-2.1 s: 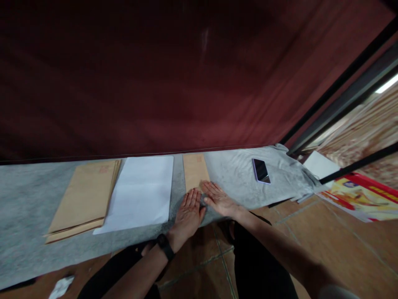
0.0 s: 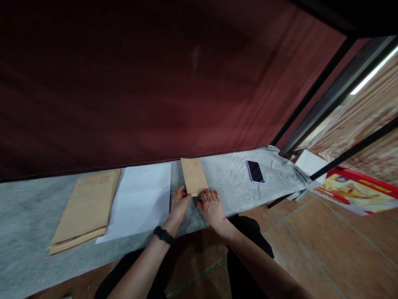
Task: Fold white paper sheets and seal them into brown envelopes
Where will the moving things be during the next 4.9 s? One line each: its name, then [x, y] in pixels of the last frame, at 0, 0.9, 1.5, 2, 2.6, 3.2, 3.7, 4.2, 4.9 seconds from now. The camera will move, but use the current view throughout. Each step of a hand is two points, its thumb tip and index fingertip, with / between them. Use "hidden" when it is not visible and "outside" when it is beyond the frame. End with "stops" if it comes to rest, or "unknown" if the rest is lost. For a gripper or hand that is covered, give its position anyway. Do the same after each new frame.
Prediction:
brown envelope: [194, 177] [199, 182] [197, 179] [197, 179] [198, 184] stops
left hand: [190, 195]/[187, 186] [195, 201]/[192, 186] [202, 197]/[201, 187] [203, 188]/[204, 179] [203, 171]/[202, 165] [206, 191]/[208, 183] [207, 210]/[205, 197] [202, 219]/[198, 203] [204, 218]/[200, 203]
right hand: [199, 202]/[200, 192] [206, 198]/[200, 206] [201, 211]/[199, 198] [199, 212]/[200, 199] [199, 214]/[200, 196] [206, 214]/[203, 200] [208, 213]/[205, 201] [212, 213]/[212, 199] [212, 214]/[209, 200]

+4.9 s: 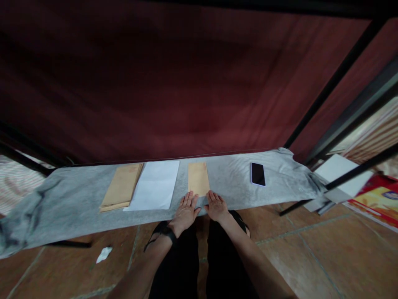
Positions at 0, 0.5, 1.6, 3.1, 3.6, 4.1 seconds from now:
brown envelope: [198, 179] [198, 179] [197, 177] [198, 177] [230, 170] [231, 172]
left hand: [199, 208]/[197, 196] [199, 209]/[195, 197] [206, 179]/[207, 172] [199, 201]/[194, 190] [197, 206]/[193, 194] [175, 204]/[169, 194]
right hand: [206, 206]/[206, 194] [208, 204]/[209, 195] [199, 204]/[201, 194] [211, 189]/[208, 189] [243, 181]/[241, 181] [243, 183]/[243, 183]

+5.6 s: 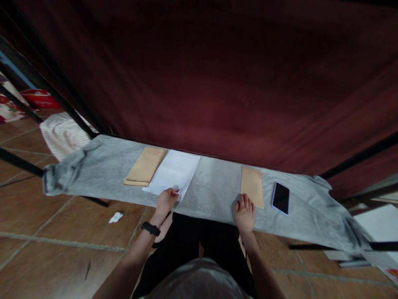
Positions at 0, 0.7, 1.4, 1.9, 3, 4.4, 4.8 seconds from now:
white paper sheet: [174, 174] [198, 182] [216, 186] [214, 187] [215, 185] [215, 187] [222, 156]
left hand: [177, 195]/[177, 196] [212, 204]/[217, 201] [202, 194]/[200, 189] [206, 195]/[204, 185] [212, 195]/[211, 184] unknown
right hand: [238, 204]/[241, 195] [226, 197]/[222, 192] [230, 199]/[228, 197] [231, 199]/[231, 191] [223, 198]/[224, 188] [228, 169]/[229, 171] [241, 156]/[240, 158]

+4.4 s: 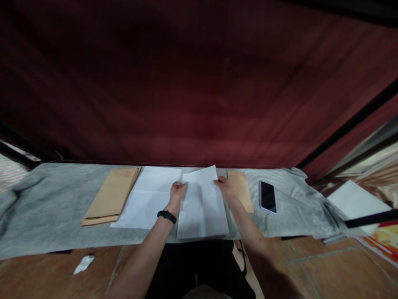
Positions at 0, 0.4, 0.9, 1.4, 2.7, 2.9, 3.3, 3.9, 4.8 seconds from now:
white paper sheet: [201, 203] [202, 169] [199, 205] [199, 215] [202, 197] [202, 196] [199, 199] [199, 205] [199, 201]
right hand: [212, 179]/[213, 181] [221, 167]/[222, 168] [225, 224]/[213, 217] [228, 245]/[210, 231] [221, 209]/[221, 213] [221, 208]/[220, 212] [221, 216]/[218, 214] [219, 221]/[217, 221] [216, 204]/[219, 205]

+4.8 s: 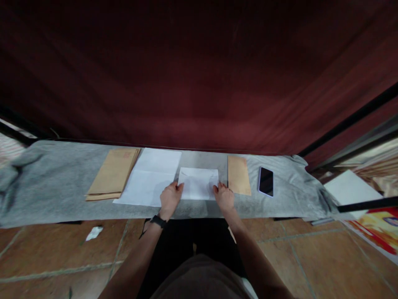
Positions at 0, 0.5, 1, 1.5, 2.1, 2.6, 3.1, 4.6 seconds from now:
left hand: [182, 185]/[179, 189] [183, 177]/[179, 180] [183, 178]/[178, 179] [182, 178]/[177, 176] [206, 189]/[202, 177] [194, 190]/[187, 179] [192, 191]/[186, 179] [205, 186]/[201, 175]
right hand: [215, 187]/[218, 187] [215, 180]/[219, 179] [213, 179]/[216, 170] [200, 187]/[203, 176] [202, 188]/[202, 177] [207, 187]/[210, 177] [200, 192]/[203, 180] [210, 195]/[212, 184]

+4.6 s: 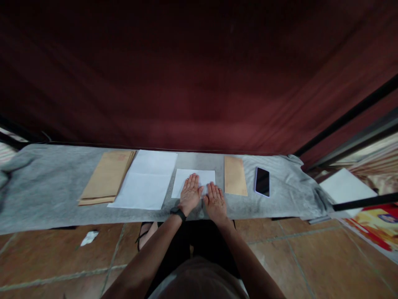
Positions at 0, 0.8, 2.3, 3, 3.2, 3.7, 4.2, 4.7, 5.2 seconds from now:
left hand: [201, 187]/[198, 177] [192, 185]/[192, 175] [187, 193]/[183, 182] [184, 197]/[177, 186] [192, 198]/[188, 187] [198, 192]/[195, 184] [194, 182]/[194, 173] [189, 186]/[183, 176] [187, 200]/[180, 188]
right hand: [206, 197]/[209, 185] [195, 182]/[196, 174] [205, 183]/[209, 174] [205, 201]/[209, 189] [205, 202]/[209, 190] [206, 196]/[206, 187] [198, 186]/[198, 177] [204, 184]/[209, 175] [213, 188]/[216, 182]

